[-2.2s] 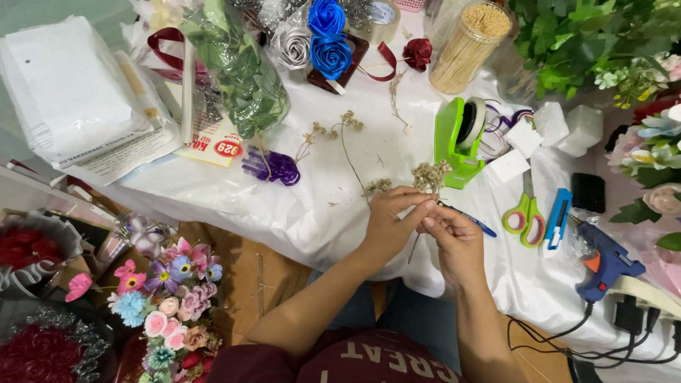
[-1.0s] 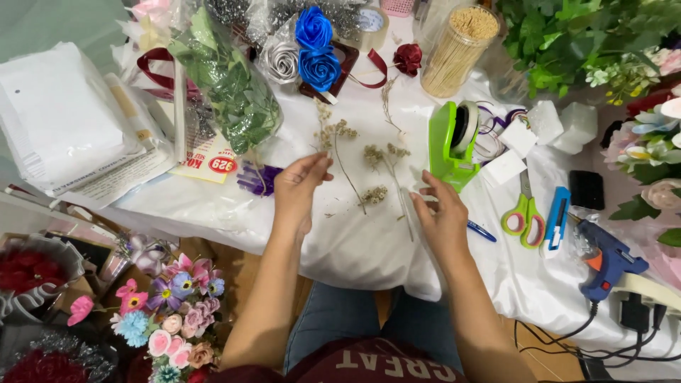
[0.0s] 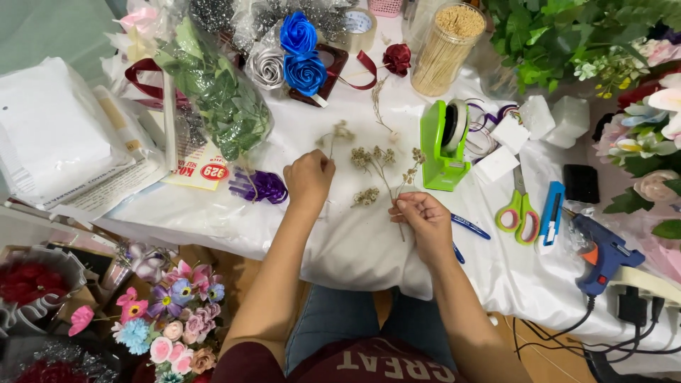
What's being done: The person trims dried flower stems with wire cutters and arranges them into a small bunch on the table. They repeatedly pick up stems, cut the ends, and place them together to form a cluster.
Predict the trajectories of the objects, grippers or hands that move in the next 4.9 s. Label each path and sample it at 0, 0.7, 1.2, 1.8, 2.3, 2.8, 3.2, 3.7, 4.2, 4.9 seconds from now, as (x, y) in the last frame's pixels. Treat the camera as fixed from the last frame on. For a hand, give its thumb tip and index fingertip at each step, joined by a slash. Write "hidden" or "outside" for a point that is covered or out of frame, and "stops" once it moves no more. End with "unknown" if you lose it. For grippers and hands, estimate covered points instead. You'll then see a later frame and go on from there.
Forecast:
branched dried flower bunch: (373, 161) (373, 161) (373, 161) (373, 161) (373, 161) (373, 161) (373, 161) (373, 161) (367, 158) (406, 146)
long-stemmed dried flower sprig: (337, 138) (377, 159) (401, 168) (403, 166) (400, 171) (374, 171) (322, 165) (320, 153) (334, 152) (334, 152)
thin sparse dried flower sprig: (411, 170) (405, 152) (400, 136) (407, 133) (402, 139) (423, 149) (402, 165) (409, 154) (411, 162) hidden
left hand: (331, 161)/(326, 164) (371, 186)/(371, 185) (393, 204)/(395, 203) (396, 205)/(395, 199) (395, 203)/(399, 197) (379, 196)/(369, 177) (342, 190)/(336, 173) (342, 183)/(341, 175) (351, 201)/(351, 201) (397, 174)/(399, 172)
right hand: (400, 203)/(400, 196) (382, 206)/(386, 191) (401, 190)/(406, 180) (408, 188)/(414, 178) (407, 192)/(415, 188) (418, 190)/(428, 184) (400, 197)/(408, 188) (406, 191)/(413, 174) (392, 207)/(394, 203) (394, 196)/(399, 189)

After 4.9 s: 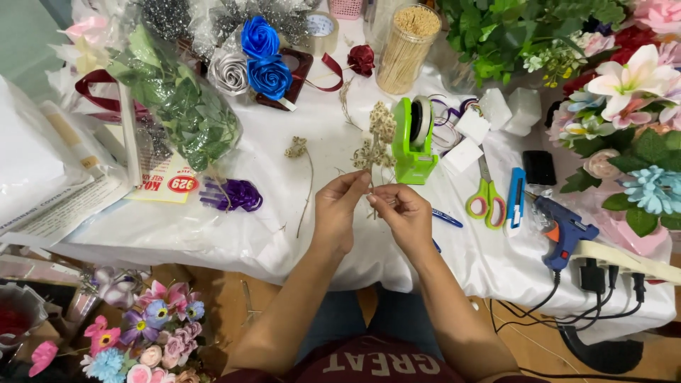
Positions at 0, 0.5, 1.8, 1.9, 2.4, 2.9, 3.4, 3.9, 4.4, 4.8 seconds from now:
branched dried flower bunch: (375, 147) (357, 151) (371, 133) (377, 133) (378, 141) (380, 137) (382, 148) (381, 155) (383, 161) (369, 151)
left hand: (369, 175)/(371, 173) (378, 181)/(373, 181) (389, 168)/(387, 168) (390, 169)/(387, 170) (395, 170)/(391, 168) (399, 167)/(395, 165) (397, 176)/(392, 177) (400, 180)/(394, 187) (395, 187)/(391, 191) (388, 173)/(386, 177)
right hand: (368, 197)/(372, 189) (373, 201)/(374, 193) (392, 190)/(393, 180) (394, 189)/(396, 179) (393, 195)/(397, 186) (405, 179)/(405, 171) (396, 185)/(395, 179) (398, 190)/(396, 183) (401, 193)/(399, 187) (439, 156)/(440, 156)

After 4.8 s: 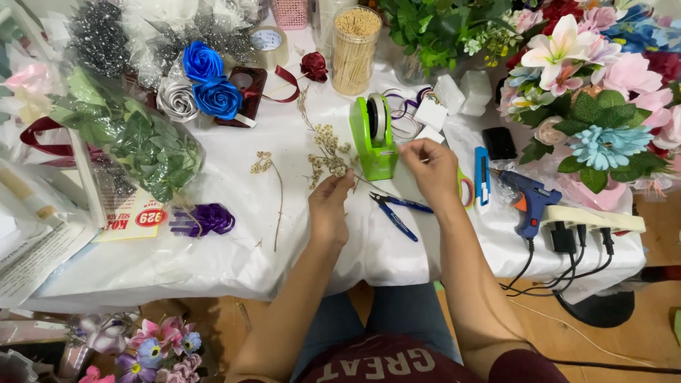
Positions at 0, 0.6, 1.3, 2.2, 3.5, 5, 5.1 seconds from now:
branched dried flower bunch: (331, 154) (344, 145) (344, 146) (337, 149) (333, 163) (347, 167) (346, 166)
left hand: (353, 173)/(351, 177) (369, 157)/(366, 166) (369, 156)/(366, 162) (362, 167)/(360, 175) (351, 181)/(353, 189) (361, 191)/(366, 195) (360, 189)/(365, 194)
right hand: (398, 149)/(399, 148) (381, 139)/(384, 143) (391, 158)/(393, 161) (380, 176)/(380, 176) (373, 186)/(362, 186) (376, 197)/(375, 199) (375, 196)/(375, 196)

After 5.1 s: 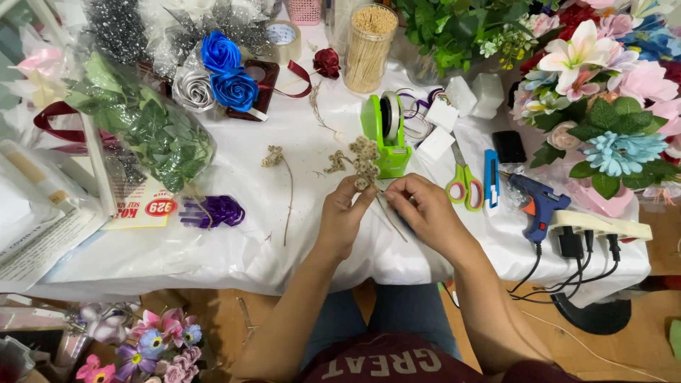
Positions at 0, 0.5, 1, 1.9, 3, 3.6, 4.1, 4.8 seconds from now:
branched dried flower bunch: (361, 163) (359, 163) (361, 166) (418, 155) (387, 149) (366, 151) (387, 167) (387, 174)
left hand: (373, 186)/(378, 191) (368, 183)/(371, 190) (377, 189)/(377, 194) (383, 186)/(383, 185) (380, 188)/(380, 189) (375, 194)/(376, 193) (379, 198)/(381, 198) (381, 208)/(378, 206)
right hand: (389, 194)/(388, 193) (382, 195)/(378, 195) (385, 200)/(382, 195) (394, 185)/(388, 185) (374, 208)/(368, 204) (381, 211)/(374, 203) (377, 216)/(374, 211) (376, 223)/(376, 219)

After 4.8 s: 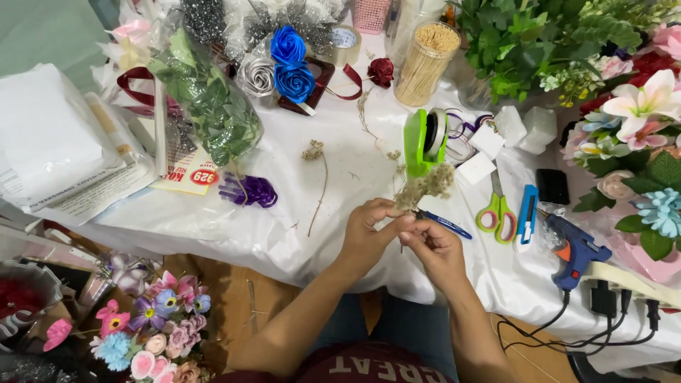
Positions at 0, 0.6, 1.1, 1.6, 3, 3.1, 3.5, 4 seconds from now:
branched dried flower bunch: (425, 187) (494, 184) (471, 176) (455, 151) (515, 166) (543, 170) (544, 179) (545, 180)
long-stemmed dried flower sprig: (321, 162) (321, 162) (331, 161) (401, 141) hidden hidden hidden hidden
left hand: (413, 219)/(410, 217) (338, 197)/(327, 195) (323, 193)/(321, 197) (386, 188)/(389, 189) (397, 203)/(393, 202) (402, 196)/(396, 196) (379, 185)/(379, 181) (376, 164)/(378, 162)
right hand: (403, 234)/(404, 230) (449, 226)/(452, 220) (438, 228)/(442, 215) (419, 204)/(426, 190) (482, 204)/(484, 205) (498, 205)/(503, 205) (506, 213)/(509, 211) (506, 213)/(508, 211)

